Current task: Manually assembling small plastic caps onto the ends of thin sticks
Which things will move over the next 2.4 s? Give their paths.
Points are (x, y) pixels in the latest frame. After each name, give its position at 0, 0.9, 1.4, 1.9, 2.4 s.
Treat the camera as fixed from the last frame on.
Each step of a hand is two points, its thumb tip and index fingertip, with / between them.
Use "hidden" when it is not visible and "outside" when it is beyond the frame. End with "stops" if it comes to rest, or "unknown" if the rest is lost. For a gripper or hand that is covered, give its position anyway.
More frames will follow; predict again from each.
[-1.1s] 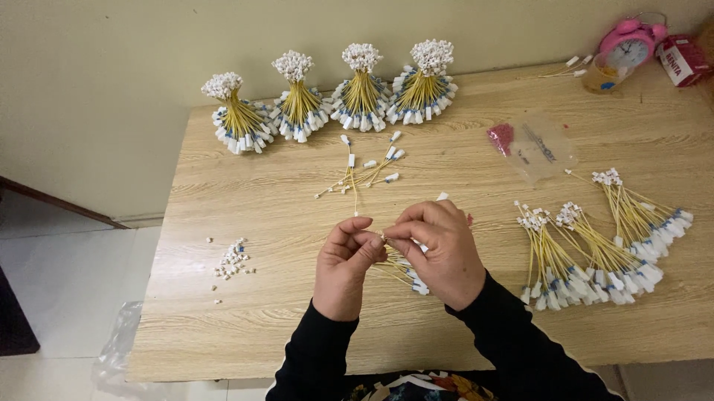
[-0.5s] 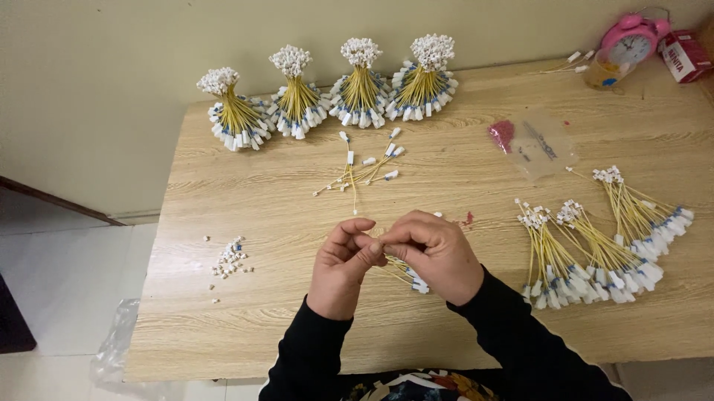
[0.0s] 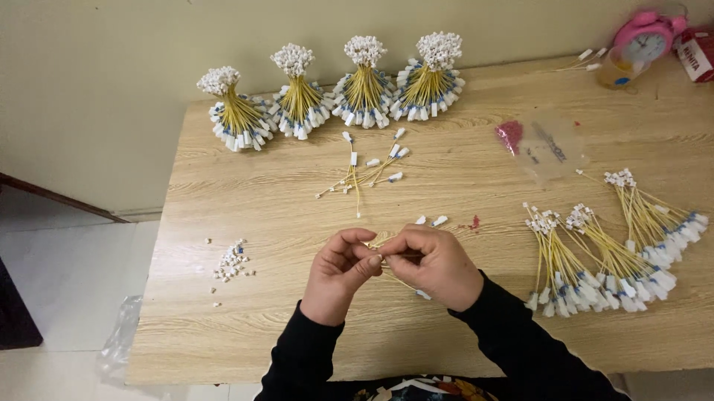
yellow stick with white cap: (349, 177) (346, 175) (344, 185) (391, 217) (387, 246)
left hand: (379, 260)/(371, 237) (315, 191)/(312, 190) (315, 199)/(315, 197) (356, 225)/(360, 219) (356, 231)/(360, 237)
right hand: (388, 262)/(383, 257) (470, 223)/(470, 216) (454, 227)/(462, 224) (442, 227)/(435, 220) (405, 250)/(401, 242)

